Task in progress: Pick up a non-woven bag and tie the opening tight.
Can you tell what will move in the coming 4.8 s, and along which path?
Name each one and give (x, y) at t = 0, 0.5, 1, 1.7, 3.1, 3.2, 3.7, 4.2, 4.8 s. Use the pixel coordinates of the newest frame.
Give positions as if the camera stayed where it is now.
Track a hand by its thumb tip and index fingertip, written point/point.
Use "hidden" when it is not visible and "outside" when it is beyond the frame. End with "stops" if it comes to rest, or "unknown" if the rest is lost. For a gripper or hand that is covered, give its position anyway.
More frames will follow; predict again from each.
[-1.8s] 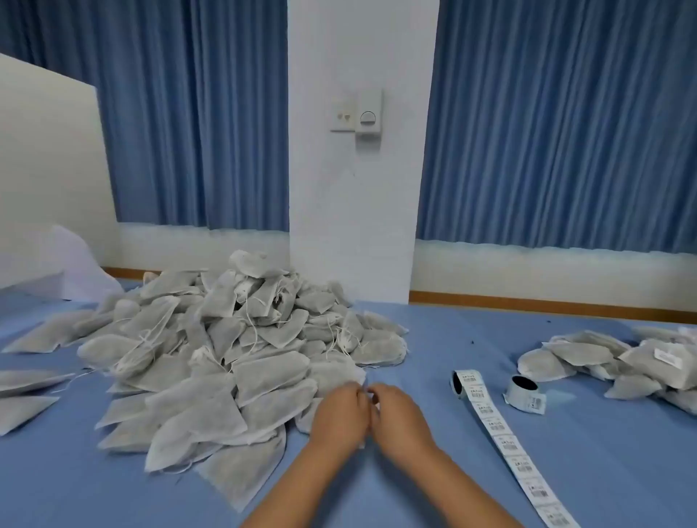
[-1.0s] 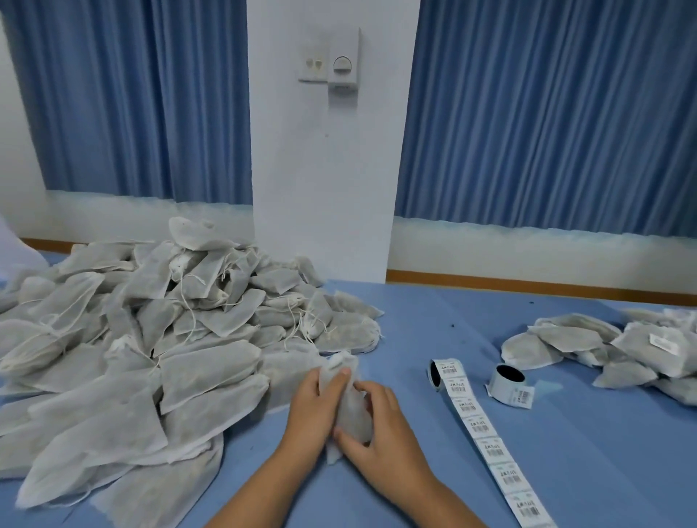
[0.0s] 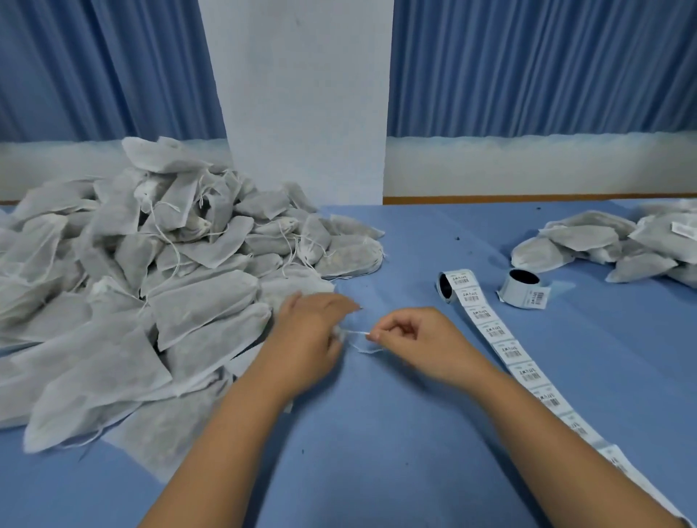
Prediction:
white non-woven drawstring bag: (267, 370) (339, 365) (333, 363) (335, 363) (350, 371) (350, 370) (341, 367) (341, 365) (347, 374)
left hand: (336, 328)/(358, 303) (379, 326)/(388, 330) (366, 325)/(378, 321) (362, 314)/(373, 326) (371, 336)/(369, 352) (366, 336)/(372, 350) (367, 322)/(376, 333) (364, 313)/(374, 324) (370, 337)/(391, 341)
right hand: (371, 333)/(371, 342) (383, 310)/(378, 309) (378, 324)/(372, 322) (371, 323)/(379, 311) (373, 341)/(358, 330) (376, 340)/(365, 325) (372, 328)/(382, 323) (368, 324)/(366, 317) (378, 311)/(377, 310)

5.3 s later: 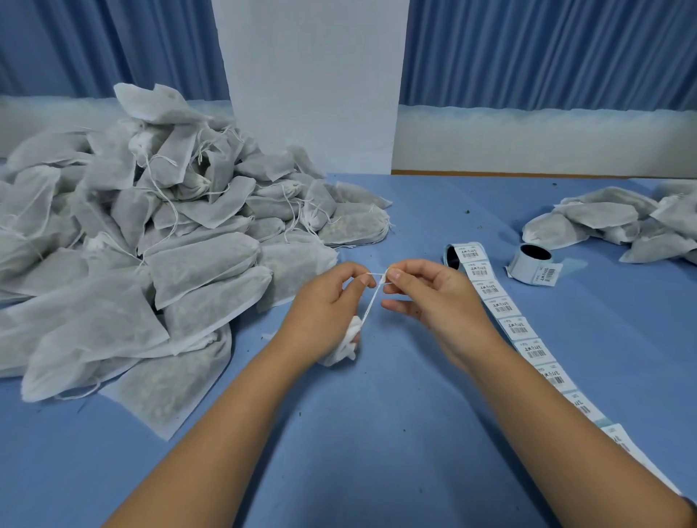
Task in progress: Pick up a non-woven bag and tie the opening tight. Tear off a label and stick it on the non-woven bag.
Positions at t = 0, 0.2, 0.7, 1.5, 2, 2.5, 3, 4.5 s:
white non-woven drawstring bag: (341, 344) (344, 348) (359, 350) (344, 287) (357, 298) (410, 318) (443, 339) (382, 313)
barcode label roll with long blue backing strip: (501, 308) (501, 308) (501, 308) (501, 308) (501, 308) (478, 284) (493, 387) (440, 364)
left hand: (363, 275)/(373, 288) (368, 282)/(379, 291) (385, 289)/(384, 307) (335, 253)/(344, 274) (369, 272)/(381, 281) (415, 298)/(419, 307) (449, 317)/(459, 332) (380, 296)/(385, 303)
right hand: (389, 272)/(385, 272) (400, 269)/(394, 272) (417, 268)/(406, 270) (396, 262)/(392, 262) (367, 299)/(361, 298) (467, 314)/(463, 313) (438, 292)/(412, 284) (427, 321)/(428, 320)

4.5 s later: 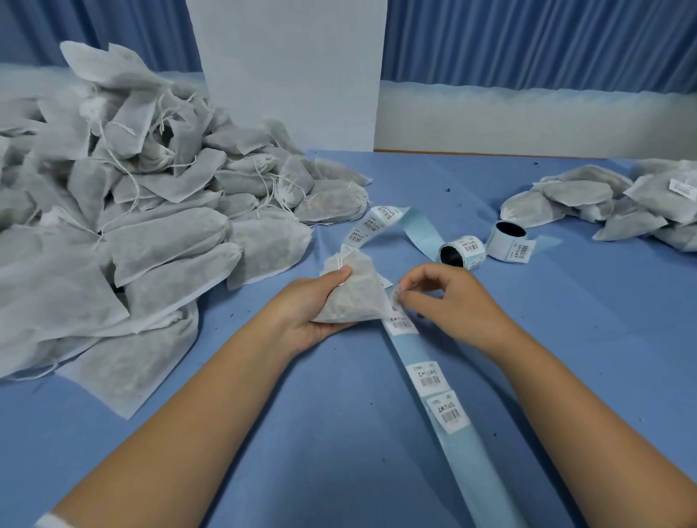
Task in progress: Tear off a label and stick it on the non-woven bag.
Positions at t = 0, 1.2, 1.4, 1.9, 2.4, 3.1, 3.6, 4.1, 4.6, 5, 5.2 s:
white non-woven drawstring bag: (355, 290) (348, 272) (359, 291) (368, 304) (365, 303) (353, 301) (356, 295) (373, 280) (369, 280) (353, 276) (370, 264)
barcode label roll with long blue backing strip: (405, 337) (407, 358) stops
white barcode label: (400, 322) (400, 274) (385, 263) (379, 284) (368, 283) (352, 280) (358, 276) (375, 269) (370, 270) (355, 265) (367, 250)
white barcode label: (394, 305) (420, 257) (406, 242) (394, 264) (413, 249) (398, 347) (398, 345) stops
left hand: (353, 273)/(359, 280) (347, 244)/(354, 263) (374, 261)/(363, 276) (383, 311)/(392, 298) (365, 291)/(373, 294) (349, 284)/(364, 282) (359, 281)/(367, 281) (375, 269)/(379, 262) (358, 253)/(369, 265) (339, 253)/(356, 272) (331, 252)/(350, 267)
right hand: (399, 297)/(400, 296) (409, 265)/(416, 250) (396, 255)/(409, 239) (387, 275)/(403, 251) (417, 250)/(418, 239) (394, 339)/(390, 333) (399, 340)/(402, 340) (397, 259)/(385, 275) (380, 273)/(380, 268) (381, 293)/(383, 287) (400, 274)/(389, 267)

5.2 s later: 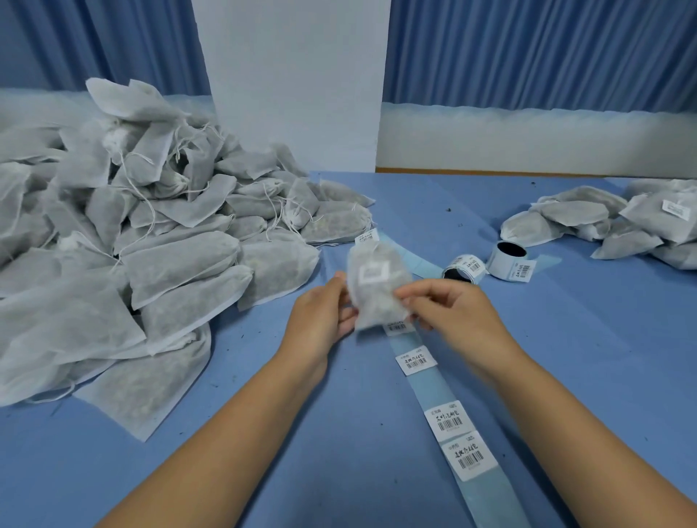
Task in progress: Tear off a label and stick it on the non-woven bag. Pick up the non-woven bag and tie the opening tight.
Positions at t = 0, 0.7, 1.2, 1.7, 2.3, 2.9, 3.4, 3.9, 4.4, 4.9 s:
white non-woven drawstring bag: (378, 286) (467, 234) stops
white non-woven drawstring bag: (276, 271) (289, 271) (355, 303) (338, 316) (323, 324) (323, 324) (298, 326) (309, 340) (327, 337) (335, 353)
left hand: (339, 274)/(358, 288) (291, 285)/(279, 250) (358, 313)/(364, 300) (352, 320)/(361, 287) (378, 315)/(379, 324) (354, 287)/(364, 273) (340, 300)/(346, 285) (354, 309)/(361, 305) (372, 295)/(379, 279) (381, 317)/(386, 332)
right hand: (406, 295)/(396, 289) (410, 292)/(395, 279) (380, 306)/(365, 260) (377, 310)/(375, 313) (394, 295)/(394, 288) (372, 316)/(361, 309) (365, 334)/(361, 338) (377, 323)/(370, 314) (372, 316)/(360, 309) (385, 304)/(377, 289)

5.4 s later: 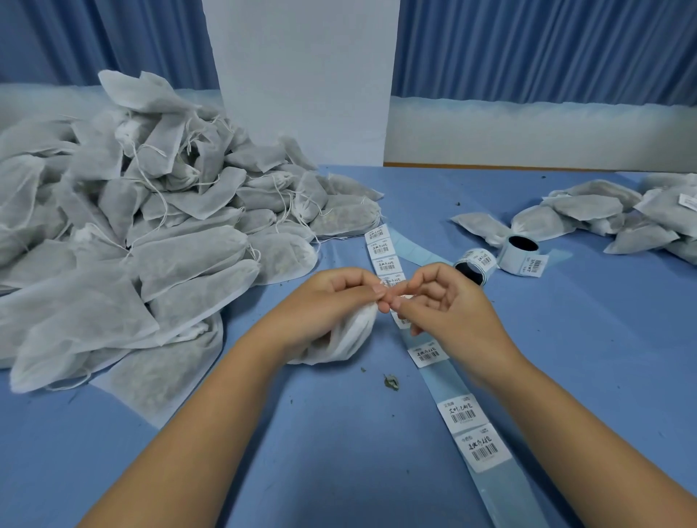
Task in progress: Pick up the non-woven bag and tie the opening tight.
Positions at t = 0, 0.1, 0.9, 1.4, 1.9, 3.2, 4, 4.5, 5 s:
white non-woven drawstring bag: (341, 336) (342, 337) (341, 344) (341, 348) (338, 342) (346, 350) (326, 333) (352, 343) (325, 350)
left hand: (387, 288)/(392, 304) (389, 291)/(392, 305) (390, 300)/(393, 306) (391, 306)/(385, 313) (388, 300)/(390, 305) (384, 305)/(405, 322) (383, 302)/(371, 311) (405, 310)/(394, 324) (376, 276)/(374, 288)
right hand: (390, 300)/(410, 290) (391, 299)/(411, 289) (388, 309)/(403, 300) (392, 310)/(387, 312) (394, 303)/(387, 303) (397, 290)/(393, 291) (412, 280)/(405, 287) (424, 267)/(417, 273) (412, 277)/(406, 287)

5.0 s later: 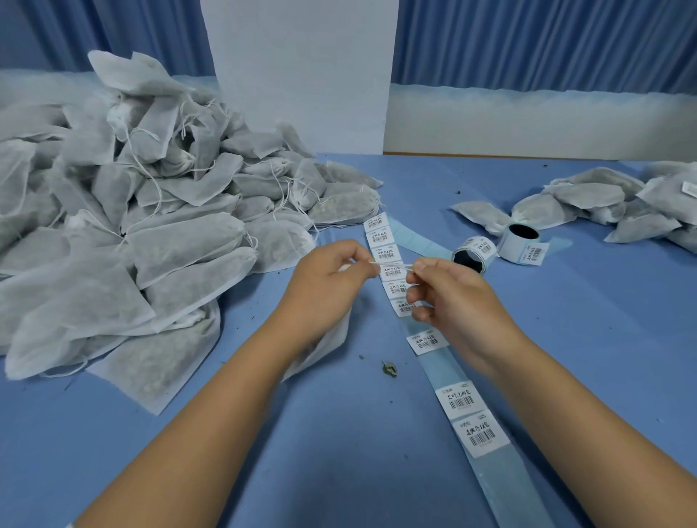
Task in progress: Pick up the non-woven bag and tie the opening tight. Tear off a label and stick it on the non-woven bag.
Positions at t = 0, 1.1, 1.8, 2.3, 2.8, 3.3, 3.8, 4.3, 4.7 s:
white non-woven drawstring bag: (323, 337) (343, 311) (377, 300) (382, 304) (391, 311) (392, 325) (395, 317) (399, 324) (398, 313)
white barcode label: (427, 341) (427, 341) (427, 341) (428, 343) (444, 336) (415, 268) (409, 282) (409, 288) (400, 279)
left hand: (375, 263)/(373, 274) (356, 263)/(330, 284) (369, 273)/(373, 280) (370, 273)/(381, 286) (380, 283)/(394, 296) (393, 285)/(392, 298) (395, 306)/(401, 294) (413, 290)/(407, 304) (388, 262)/(402, 272)
right hand: (411, 264)/(405, 274) (405, 262)/(403, 267) (403, 290)/(389, 285) (417, 357)/(419, 332) (436, 334)/(428, 330) (419, 263)/(412, 247) (412, 279)/(411, 251) (399, 294)/(410, 256) (404, 270)/(393, 279)

